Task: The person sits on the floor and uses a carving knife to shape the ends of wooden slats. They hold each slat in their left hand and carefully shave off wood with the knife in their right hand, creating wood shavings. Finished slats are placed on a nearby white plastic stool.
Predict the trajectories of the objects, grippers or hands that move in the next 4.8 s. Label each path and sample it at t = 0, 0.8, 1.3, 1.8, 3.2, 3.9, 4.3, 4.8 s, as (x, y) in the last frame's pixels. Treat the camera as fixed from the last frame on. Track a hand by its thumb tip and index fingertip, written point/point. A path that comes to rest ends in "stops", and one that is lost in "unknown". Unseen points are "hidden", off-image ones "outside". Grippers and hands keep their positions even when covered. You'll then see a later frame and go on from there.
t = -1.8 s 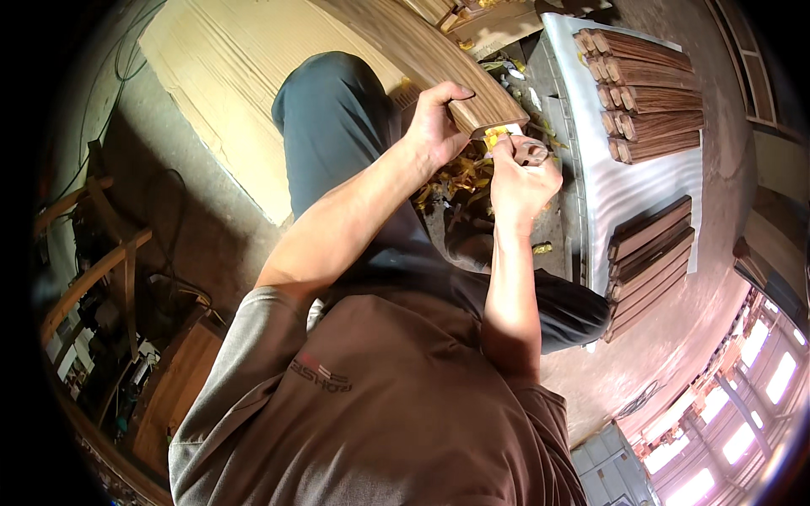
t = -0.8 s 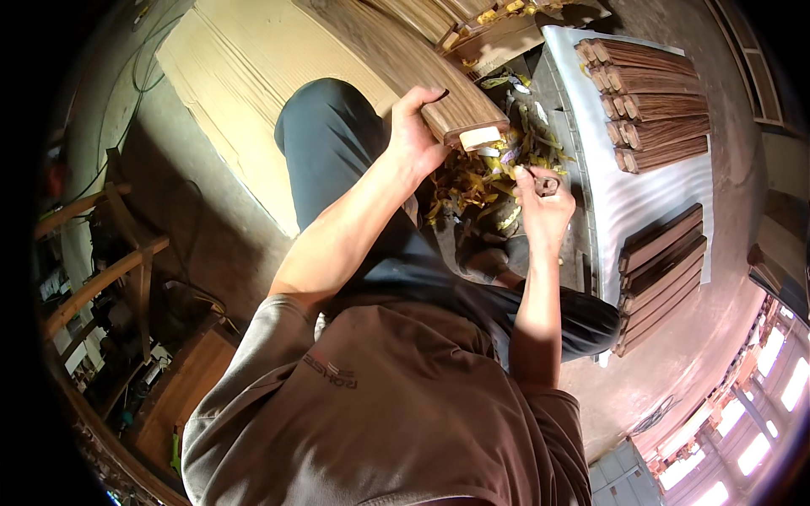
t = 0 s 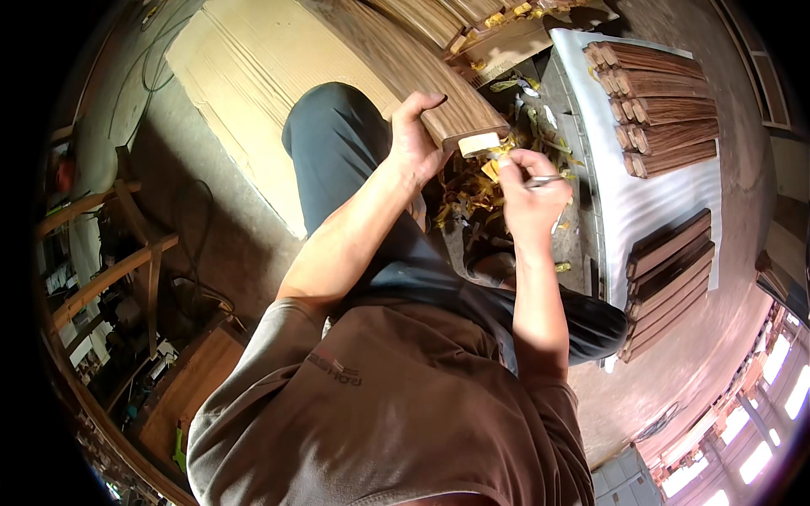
curved wooden slat: (402, 63) (371, 65) (354, 93) (360, 96) outside (425, 68) (409, 87) (392, 63)
metal utility knife: (544, 182) (487, 182) (450, 216) (405, 258) (628, 236) (577, 204) (545, 190) (543, 186)
left hand: (438, 94)/(456, 88) (352, 89)/(409, 69) (362, 85)/(393, 85) (349, 92)/(390, 100) outside (338, 48)/(374, 26) (366, 81)/(397, 50) (365, 77)/(428, 48)
right hand: (503, 157)/(508, 155) (445, 153)/(454, 135) (439, 180)/(434, 168) (393, 213)/(387, 195) (631, 221)/(631, 220) (591, 164)/(578, 155) (544, 145)/(541, 138) (513, 164)/(510, 159)

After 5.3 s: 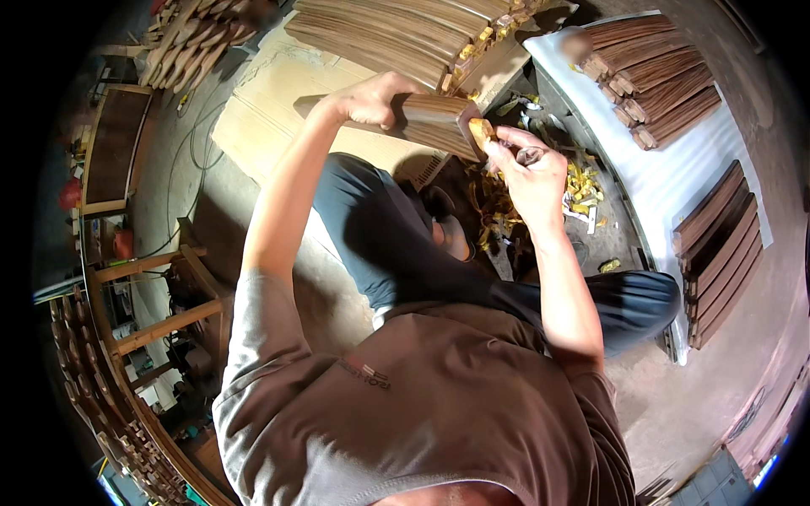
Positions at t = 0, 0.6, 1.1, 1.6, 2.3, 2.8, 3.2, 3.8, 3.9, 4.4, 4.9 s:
curved wooden slat: (411, 118) (404, 131) (397, 135) (396, 117) (401, 142) stops
metal utility knife: (528, 156) (528, 202) (519, 195) (545, 202) (559, 219) (513, 243) (517, 243) (514, 241) (509, 241) (567, 235) (506, 193)
left hand: (392, 125)/(418, 106) (425, 130)/(442, 129) (419, 134)/(437, 134) (421, 108)/(454, 106) (428, 160)/(452, 142) (436, 160)/(456, 153) (433, 162)/(453, 151) stops
right hand: (488, 146)/(497, 129) (502, 172)/(499, 172) (495, 177)/(488, 179) (553, 173)/(540, 175) (541, 216)/(560, 204) (504, 241)/(509, 225) (505, 242)/(513, 229) (499, 237)/(507, 224) (498, 233)/(505, 217) (560, 212)/(551, 205) (487, 194)/(498, 188)

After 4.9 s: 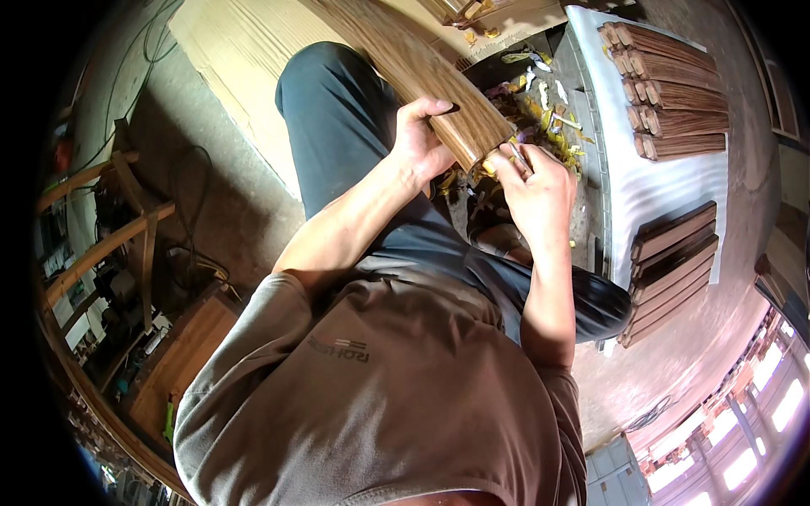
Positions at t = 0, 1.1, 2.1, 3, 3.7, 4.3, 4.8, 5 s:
curved wooden slat: (411, 66) (397, 48) (405, 50) (393, 50) (389, 42) (370, 28) (371, 10) outside
metal utility knife: (520, 161) (545, 171) (474, 179) (560, 168) (487, 149) (553, 176) (540, 172) (528, 171)
left hand: (444, 102)/(469, 91) (427, 80)/(453, 60) (433, 73)/(460, 62) (422, 84)/(446, 63) (396, 78)/(440, 45) (417, 79)/(453, 59) (366, 34)/(390, 33) (299, 3)/outside
right hand: (498, 155)/(511, 151) (514, 163)/(536, 138) (474, 156)/(483, 149) (548, 152)/(554, 149) (494, 139)/(494, 134) (550, 179)/(547, 162) (536, 184)/(540, 171) (527, 178)/(521, 164)

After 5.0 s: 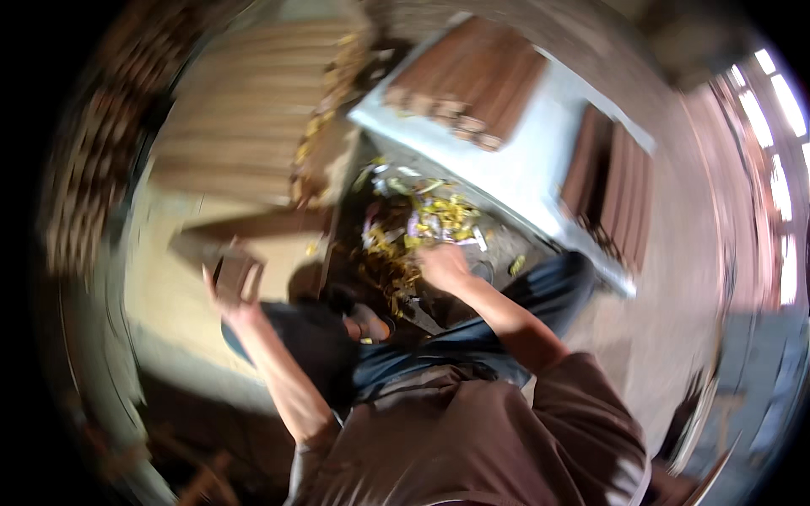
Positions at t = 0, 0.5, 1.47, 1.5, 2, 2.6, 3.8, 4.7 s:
curved wooden slat: (213, 257) (159, 264) (437, 206) (442, 213) (533, 153) (596, 194) (601, 175) (580, 171)
metal utility knife: (422, 260) (405, 277) (523, 159) (527, 165) (584, 273) hidden hidden (468, 248)
left hand: (204, 275)/(226, 241) (210, 303)/(208, 266) (296, 384)/(331, 322) (295, 390)/(331, 326) (299, 212)/(324, 185) (332, 267)/(337, 264) (354, 261)/(358, 257) (284, 202)/(285, 208)
right hand: (427, 264)/(416, 259) (410, 274)/(404, 271) (496, 162)/(467, 135) (501, 171)/(473, 144) (570, 271)/(602, 253) (568, 236)/(581, 239) (591, 220)/(595, 214) (459, 259)/(468, 252)

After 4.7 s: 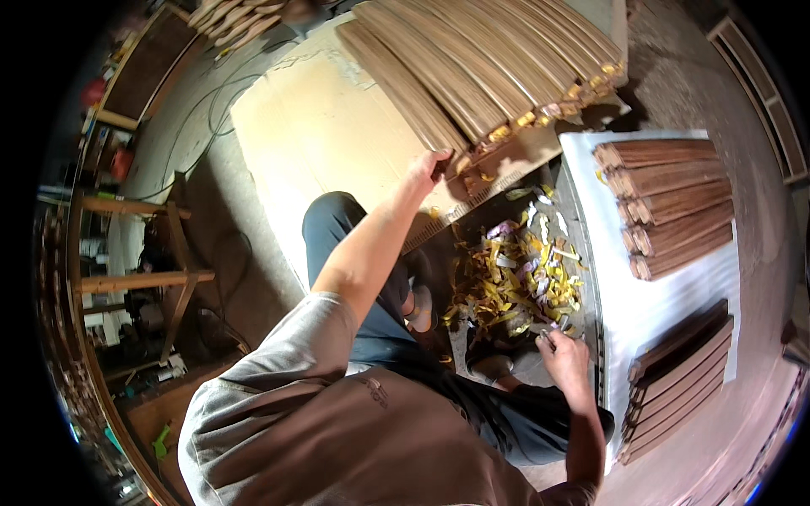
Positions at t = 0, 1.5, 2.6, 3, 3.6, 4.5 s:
curved wooden slat: (399, 91) (391, 217) (409, 205) (394, 213) (394, 206) (397, 180)
metal utility knife: (553, 339) (463, 349) (476, 329) (529, 357) (500, 355) (468, 335)
left hand: (447, 150)/(443, 154) (387, 241)/(431, 231) (422, 229)/(452, 233) (394, 230)/(442, 224) (404, 216)/(433, 215) (403, 191)/(442, 195)
right hand: (539, 341)/(550, 342) (454, 319)/(455, 312) (470, 315)/(475, 312) (549, 325)/(534, 320) (518, 359)/(517, 339) (469, 338)/(480, 313)

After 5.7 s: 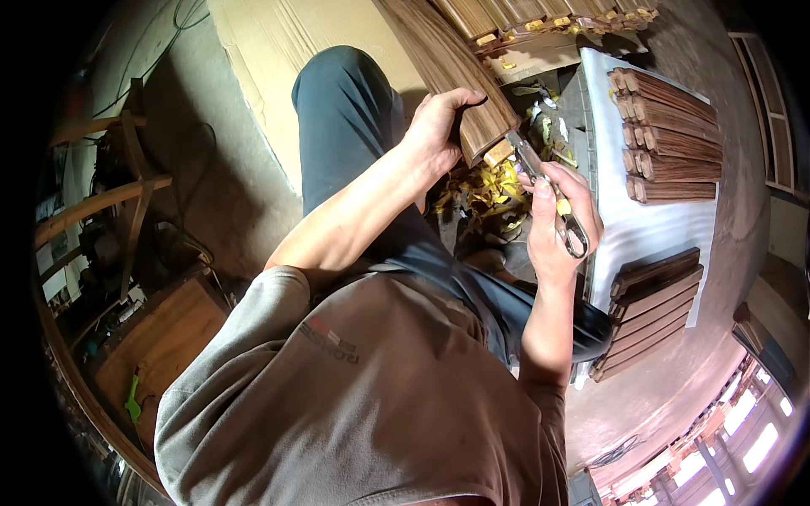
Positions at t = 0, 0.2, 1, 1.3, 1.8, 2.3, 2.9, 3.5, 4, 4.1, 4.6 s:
curved wooden slat: (443, 66) (444, 68) (452, 82) (444, 71) (443, 74) (446, 77) (445, 74) (460, 65) (448, 49) (443, 43) (419, 42)
metal utility knife: (547, 192) (543, 199) (558, 279) (504, 229) (479, 218) (519, 213) (528, 169) (534, 177) (604, 217) (574, 201) (540, 179)
left hand: (478, 96)/(482, 94) (471, 90)/(479, 90) (473, 104)/(479, 106) (470, 89)/(477, 91) (466, 101)/(472, 97) (470, 100)/(476, 98) (470, 105)/(475, 104) (480, 87)/(489, 86) (474, 78)/(488, 75) (464, 72)/(491, 70) (405, 64)/(453, 62)
right hand: (542, 178)/(550, 167) (534, 186)/(540, 174) (552, 261)/(551, 251) (497, 231)/(498, 217) (480, 224)/(475, 198) (513, 204)/(514, 185) (499, 160)/(518, 158) (507, 178)/(503, 186) (592, 207)/(592, 191) (576, 190)/(574, 176) (534, 175)/(545, 168)

